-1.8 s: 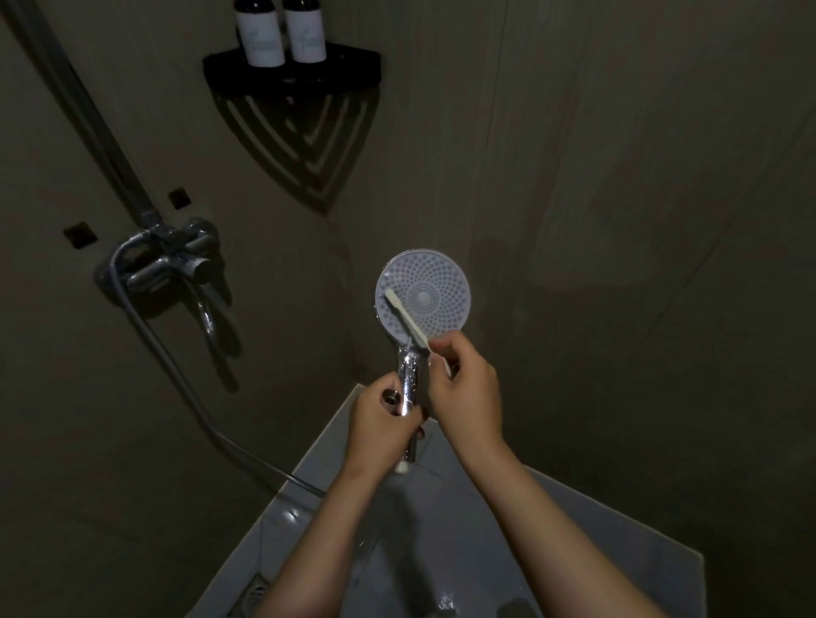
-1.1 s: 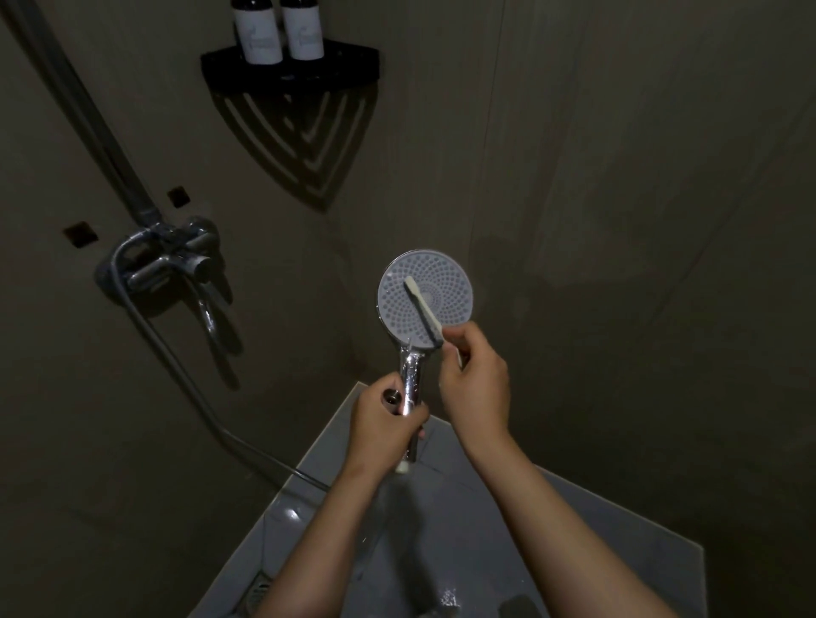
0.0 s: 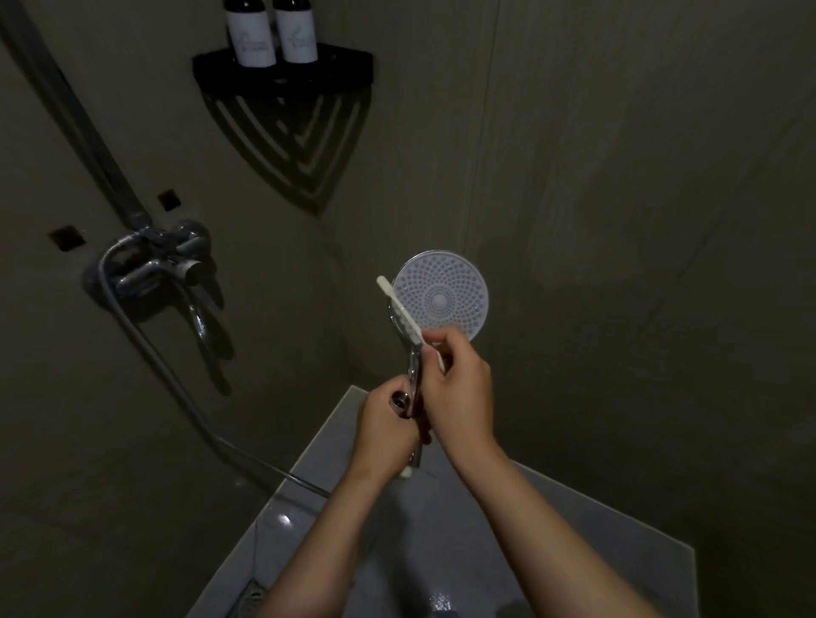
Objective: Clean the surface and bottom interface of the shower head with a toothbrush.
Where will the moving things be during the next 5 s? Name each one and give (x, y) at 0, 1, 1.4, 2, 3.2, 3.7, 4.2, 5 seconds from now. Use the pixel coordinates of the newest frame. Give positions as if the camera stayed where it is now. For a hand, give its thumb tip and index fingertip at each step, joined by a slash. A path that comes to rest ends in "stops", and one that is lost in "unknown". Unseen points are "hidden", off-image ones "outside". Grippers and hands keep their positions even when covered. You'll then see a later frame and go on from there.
white toothbrush: (408, 317) (438, 311) (486, 288) (479, 284) (501, 295) (500, 307) (491, 318) (454, 310)
left hand: (424, 408)/(421, 416) (425, 412)/(413, 410) (430, 410)/(416, 409) (436, 414)/(424, 415) (435, 411)/(420, 412) (431, 404)/(416, 407) (425, 400)/(408, 404) (430, 408)/(417, 408)
right hand: (427, 347)/(419, 341) (461, 341)/(453, 335) (502, 319)/(494, 312) (494, 316)/(487, 310) (518, 327)/(513, 319) (518, 337)/(511, 332) (509, 348)/(504, 344) (472, 339)/(467, 336)

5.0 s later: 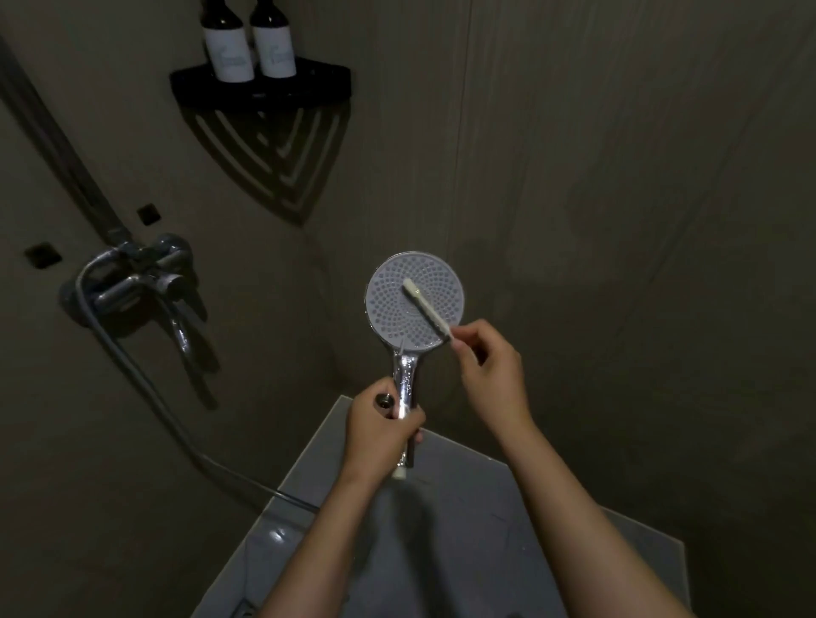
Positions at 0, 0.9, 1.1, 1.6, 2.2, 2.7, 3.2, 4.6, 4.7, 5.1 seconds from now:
chrome handheld shower head: (412, 322) (392, 302) (379, 301) (379, 323) (369, 329) (364, 328) (347, 335) (385, 357) (381, 357) (370, 358)
white toothbrush: (435, 316) (424, 337) (430, 364) (430, 410) (437, 406) (435, 408) (417, 383) (419, 398) stops
left hand: (415, 413)/(401, 414) (413, 374)/(385, 382) (406, 356)/(391, 359) (405, 374)/(381, 388) (397, 376)/(373, 389) (393, 373)/(370, 390) (378, 350)/(371, 353) (404, 372)/(398, 376) (400, 372)/(396, 378) (393, 374)/(388, 381)
right hand: (453, 344)/(448, 341) (451, 355)/(442, 356) (457, 373)/(456, 379) (463, 403)/(463, 412) (464, 403)/(471, 409) (463, 405)/(467, 410) (446, 387)/(458, 397) (439, 398)/(451, 395) stops

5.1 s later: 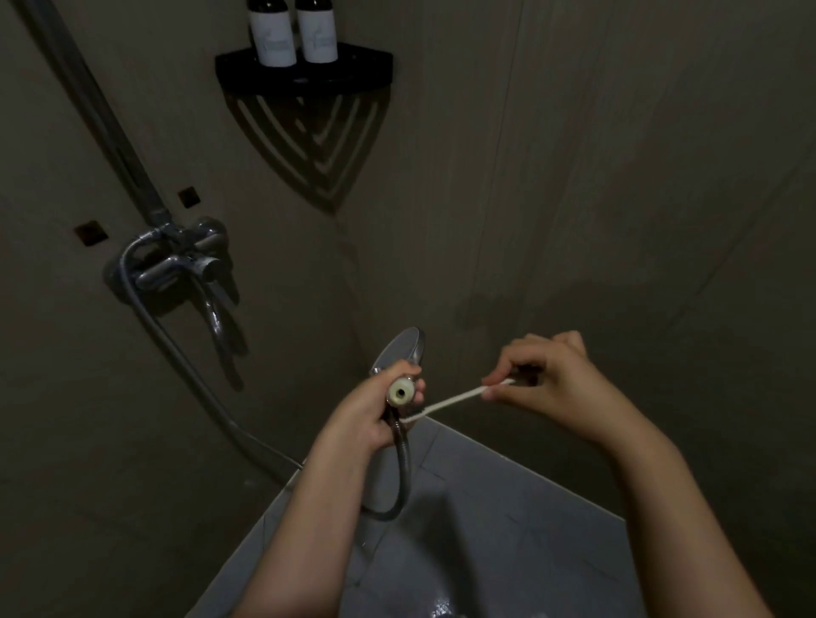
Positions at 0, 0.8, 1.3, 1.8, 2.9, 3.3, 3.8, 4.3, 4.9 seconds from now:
chrome handheld shower head: (400, 353) (365, 377) (362, 380) (357, 378) (364, 378) (377, 322) (433, 286) (463, 301) (466, 298)
white toothbrush: (456, 398) (453, 385) (443, 385) (449, 390) (473, 368) (476, 353) (477, 325) (460, 280) (509, 265)
flexible metal shower hose: (240, 431) (226, 446) (249, 431) (236, 447) (242, 443) (235, 433) (229, 424) (222, 435) (233, 427)
left hand: (422, 371)/(417, 377) (417, 347)/(417, 356) (409, 347)/(408, 355) (411, 348)/(407, 355) (417, 352)/(417, 357) (436, 372)/(410, 377) (453, 389)/(440, 396) (467, 402)/(453, 412) (469, 404)/(455, 403)
right hand: (477, 398)/(488, 395) (477, 392)/(489, 392) (466, 394)/(488, 402) (473, 397)/(493, 404) (499, 378)/(514, 392) (501, 366)/(512, 378) (500, 350)/(501, 349) (486, 303)/(482, 300) (530, 302)/(528, 297)

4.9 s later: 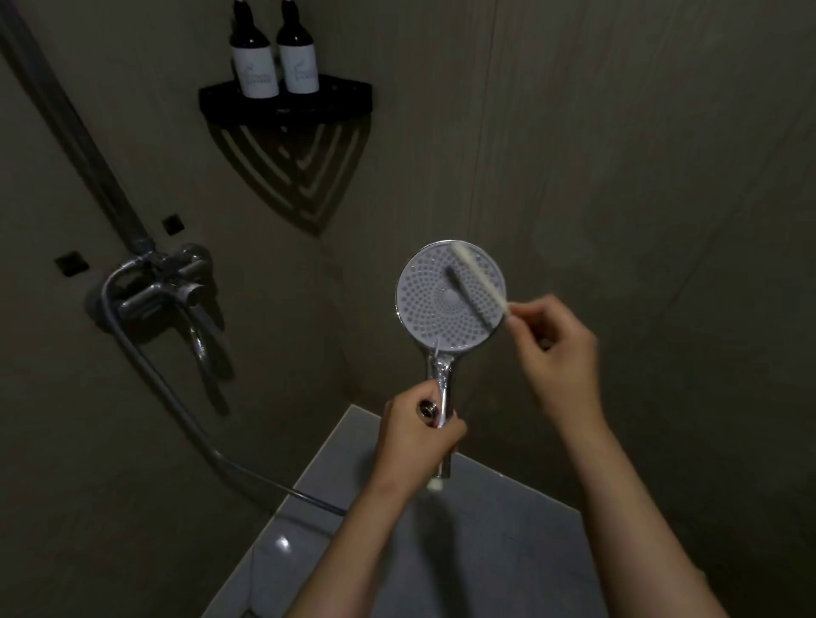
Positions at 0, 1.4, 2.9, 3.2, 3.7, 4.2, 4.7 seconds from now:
chrome handheld shower head: (447, 317) (443, 313) (433, 313) (428, 312) (426, 315) (446, 320) (441, 318)
white toothbrush: (487, 284) (511, 305) (482, 345) (527, 324) (505, 344) (469, 321) (496, 320)
flexible metal shower hose: (217, 456) (206, 459) (211, 462) (210, 455) (208, 462) stops
right hand: (509, 320)/(506, 314) (532, 333)/(527, 333) (508, 370)/(506, 369) (547, 355)/(543, 353) (531, 369)/(530, 372) (495, 342)/(496, 344) (519, 345)/(519, 350)

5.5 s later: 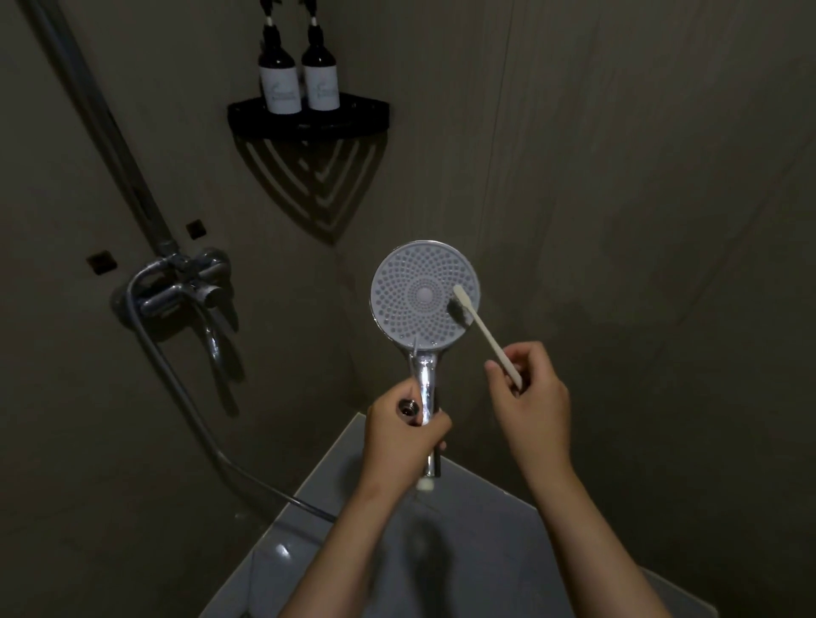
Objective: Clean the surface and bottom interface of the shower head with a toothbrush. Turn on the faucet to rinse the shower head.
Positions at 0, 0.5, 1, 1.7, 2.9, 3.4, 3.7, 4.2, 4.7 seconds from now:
chrome handheld shower head: (425, 317) (401, 335) (346, 366) (260, 381) (246, 402) (243, 397) (245, 397) stops
white toothbrush: (488, 336) (447, 343) (376, 338) (273, 338) (259, 319) (257, 317) (258, 319) (259, 319) (283, 344)
flexible metal shower hose: (222, 459) (236, 467) (225, 460) (181, 414) stops
chrome faucet lever: (212, 297) (212, 297) (212, 297) (212, 297) (219, 305) (220, 305) stops
left hand: (440, 415)/(430, 418) (425, 421)/(419, 430) (374, 449)/(346, 410) (283, 434)/(273, 416) (257, 442)/(248, 421) (257, 439)/(244, 428) (256, 443)/(242, 420) stops
right hand: (488, 363)/(500, 363) (453, 366)/(454, 376) (384, 364)/(386, 385) (266, 341)/(255, 340) (250, 323)/(242, 320) (251, 321)/(244, 319) (252, 323)/(245, 319) (255, 322)/(246, 319) (279, 347)/(269, 345)

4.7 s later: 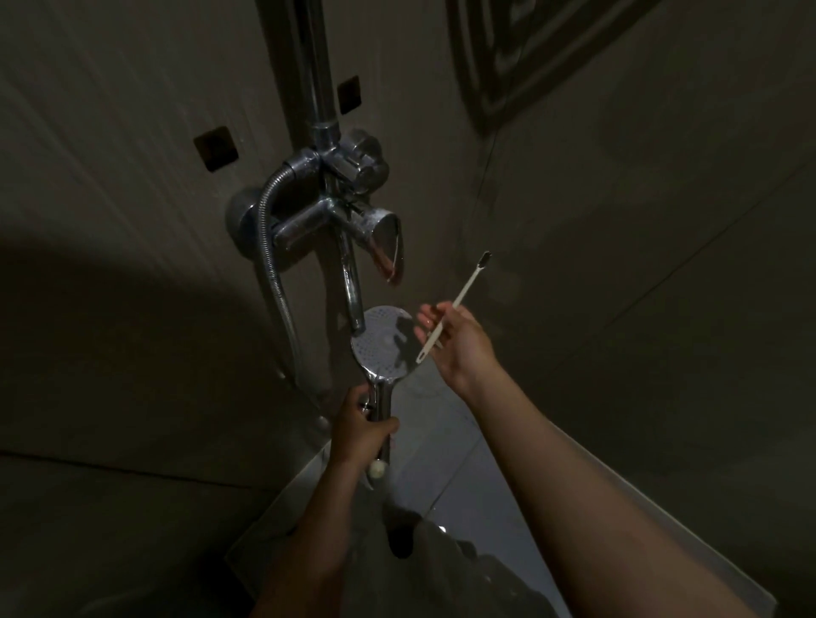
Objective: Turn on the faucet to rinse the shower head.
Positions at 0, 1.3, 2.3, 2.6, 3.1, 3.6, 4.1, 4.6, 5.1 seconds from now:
chrome handheld shower head: (384, 357) (354, 350) (360, 385) (352, 385) (363, 365) (369, 375) (364, 376) (365, 376) (367, 370)
white toothbrush: (453, 308) (462, 345) (444, 361) (443, 369) (435, 359) (367, 371) (393, 351) (411, 348) (403, 363)
flexible metal shower hose: (297, 372) (297, 375) (296, 390) (293, 396) (299, 381) stops
left hand: (393, 424)/(376, 391) (375, 413)/(355, 383) (373, 455)/(353, 416) (371, 453)/(351, 414) (379, 431)/(359, 395) (375, 441)/(361, 404) (375, 442)/(356, 406) (371, 446)/(356, 408) (375, 436)/(359, 402)
right hand: (443, 309)/(436, 308) (448, 349)/(445, 346) (435, 366)/(427, 366) (434, 375)/(425, 375) (433, 373)/(421, 376) (388, 393)/(376, 394) (405, 367)/(396, 367) (430, 365)/(422, 362) (424, 380)/(413, 377)

